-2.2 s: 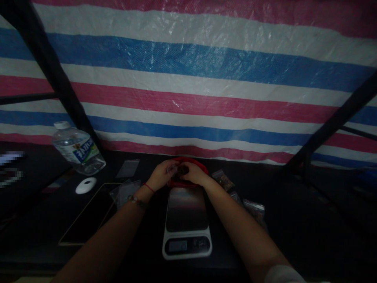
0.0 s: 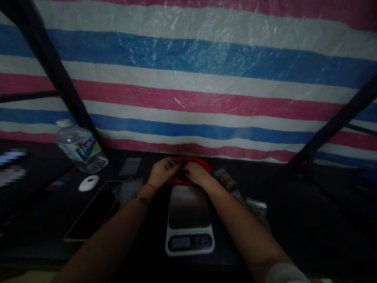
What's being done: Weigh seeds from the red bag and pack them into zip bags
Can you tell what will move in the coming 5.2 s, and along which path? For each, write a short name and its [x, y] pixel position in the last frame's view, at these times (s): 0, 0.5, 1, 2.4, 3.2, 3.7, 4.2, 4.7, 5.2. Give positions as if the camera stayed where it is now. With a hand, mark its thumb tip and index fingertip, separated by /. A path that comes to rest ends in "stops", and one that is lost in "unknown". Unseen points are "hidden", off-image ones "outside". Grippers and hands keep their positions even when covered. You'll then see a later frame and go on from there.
small clear plastic cup: [170, 164] [174, 168] [174, 168] [174, 168] [175, 169] [173, 167] [169, 165] [169, 166] [178, 169]
small clear plastic cup: [184, 172] [184, 166] [184, 167] [188, 164] [185, 167] [186, 164] [187, 164] [191, 188] [188, 193]
left hand: [179, 166]/[176, 163] [182, 172]/[181, 166] [182, 172]/[181, 167] [182, 172]/[180, 166] [183, 173]/[181, 168] [182, 170]/[180, 163] [178, 166]/[176, 159] [179, 169]/[172, 157] [187, 174]/[181, 157]
right hand: [186, 174]/[182, 175] [184, 163]/[180, 161] [183, 164]/[177, 162] [188, 162]/[184, 162] [184, 165]/[180, 164] [186, 167]/[180, 154] [185, 169]/[182, 154] [190, 195]/[187, 183] [195, 181]/[191, 174]

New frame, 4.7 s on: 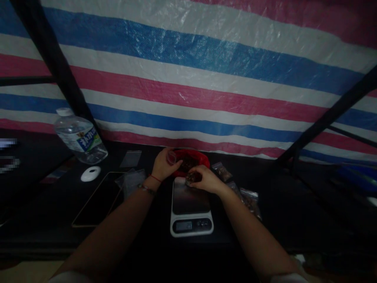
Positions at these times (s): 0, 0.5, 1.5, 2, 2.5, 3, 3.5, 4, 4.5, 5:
small clear plastic cup: [171, 158] [181, 161] [193, 173] [171, 154] [170, 155] [174, 155] stops
left hand: [181, 161]/[174, 150] [189, 166]/[183, 150] [200, 183]/[200, 163] [178, 159]/[172, 148] [177, 158]/[171, 152] [180, 158]/[174, 149] stops
right hand: [191, 185]/[188, 174] [197, 172]/[193, 166] [198, 174]/[196, 173] [202, 170]/[197, 167] [204, 166]/[198, 167] [192, 183]/[189, 173] [190, 183]/[187, 176] [186, 181]/[185, 180] [187, 179]/[185, 177] [195, 171]/[193, 169]

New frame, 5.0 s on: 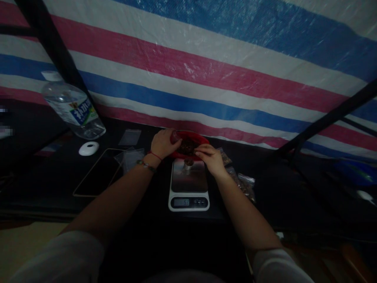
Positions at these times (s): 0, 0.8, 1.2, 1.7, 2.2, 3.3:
small clear plastic cup: [175, 138] [175, 137] [176, 137] [178, 139] [178, 140] [182, 143]
small clear plastic cup: [188, 164] [188, 164] [188, 164] [188, 164] [188, 164] [199, 150]
left hand: [181, 140]/[176, 131] [181, 140]/[176, 132] [183, 142]/[178, 132] [185, 143]/[181, 133] [185, 144]/[181, 134] [187, 149]/[185, 139]
right hand: [195, 153]/[194, 151] [193, 143]/[191, 142] [193, 141]/[189, 139] [199, 150]/[196, 153] [205, 181]/[203, 182] [197, 156]/[196, 144]

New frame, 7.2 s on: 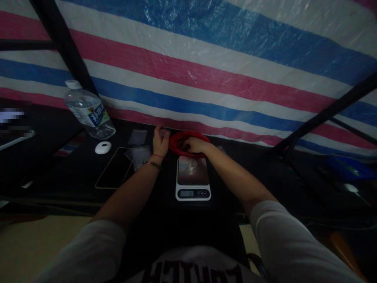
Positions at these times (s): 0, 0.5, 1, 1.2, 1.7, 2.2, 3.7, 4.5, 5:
small clear plastic cup: [163, 134] [164, 133] [164, 133] [165, 134] [165, 134] [164, 134] [165, 134] [172, 138] [172, 138]
small clear plastic cup: [193, 165] [193, 165] [193, 165] [193, 165] [193, 165] [193, 165] [193, 165] [194, 146] [186, 147]
left hand: [168, 133]/[162, 126] [169, 133]/[163, 126] [169, 133]/[164, 126] [169, 133]/[164, 127] [169, 133]/[165, 127] [169, 133]/[166, 127] [170, 134]/[167, 127] [176, 140]/[173, 135] [177, 139]/[175, 135]
right hand: [188, 151]/[182, 150] [190, 148]/[185, 147] [191, 151]/[184, 147] [189, 151]/[184, 148] [187, 150]/[183, 150] [188, 147]/[185, 146] [192, 154]/[190, 149] [196, 149]/[192, 148] [185, 151]/[181, 147]

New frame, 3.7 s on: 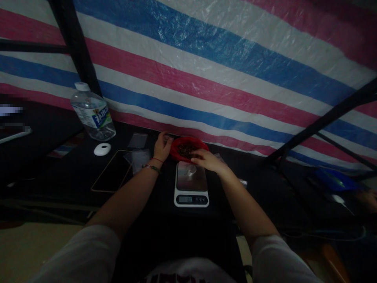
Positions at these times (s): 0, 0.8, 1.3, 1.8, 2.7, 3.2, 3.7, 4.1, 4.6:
small clear plastic cup: [166, 138] [172, 143] [172, 143] [172, 144] [173, 143] [172, 143] [169, 140] [168, 141] [163, 139]
small clear plastic cup: [191, 169] [193, 152] [186, 153] [188, 154] [186, 152] [190, 149] [196, 150] [196, 165] [194, 168]
left hand: [172, 139]/[169, 132] [176, 145]/[174, 140] [177, 144]/[175, 140] [176, 145]/[172, 143] [178, 144]/[177, 143] [177, 144]/[176, 142] [174, 142]/[170, 137] [175, 142]/[171, 140] [170, 139]/[164, 135]
right hand: [192, 160]/[190, 155] [195, 155]/[191, 154] [185, 157]/[181, 153] [191, 158]/[186, 158] [185, 157]/[181, 151] [188, 153]/[188, 146] [194, 154]/[193, 145] [193, 170]/[192, 160] [203, 159]/[202, 151]

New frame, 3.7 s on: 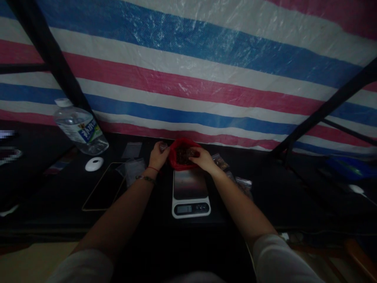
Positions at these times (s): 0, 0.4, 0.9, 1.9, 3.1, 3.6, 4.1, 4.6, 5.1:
small clear plastic cup: [163, 146] [162, 148] [156, 146] [170, 153] [178, 157] [187, 166] [189, 167] [184, 161] [178, 159]
small clear plastic cup: [192, 154] [192, 170] [190, 175] [190, 175] [201, 161] [197, 166] [198, 163] stops
left hand: [169, 148]/[164, 143] [170, 148]/[166, 146] [164, 145]/[157, 142] [179, 155]/[173, 140] [186, 161]/[181, 156] [191, 173]/[193, 162] [196, 173]/[196, 161] [191, 167]/[189, 153] [187, 164]/[181, 146]
right hand: [190, 159]/[189, 149] [190, 177]/[188, 165] [199, 164]/[197, 155] [204, 159]/[200, 157] [196, 167]/[197, 154] [191, 171]/[194, 163] [197, 169]/[196, 154] [197, 168]/[195, 152] [195, 168]/[196, 156]

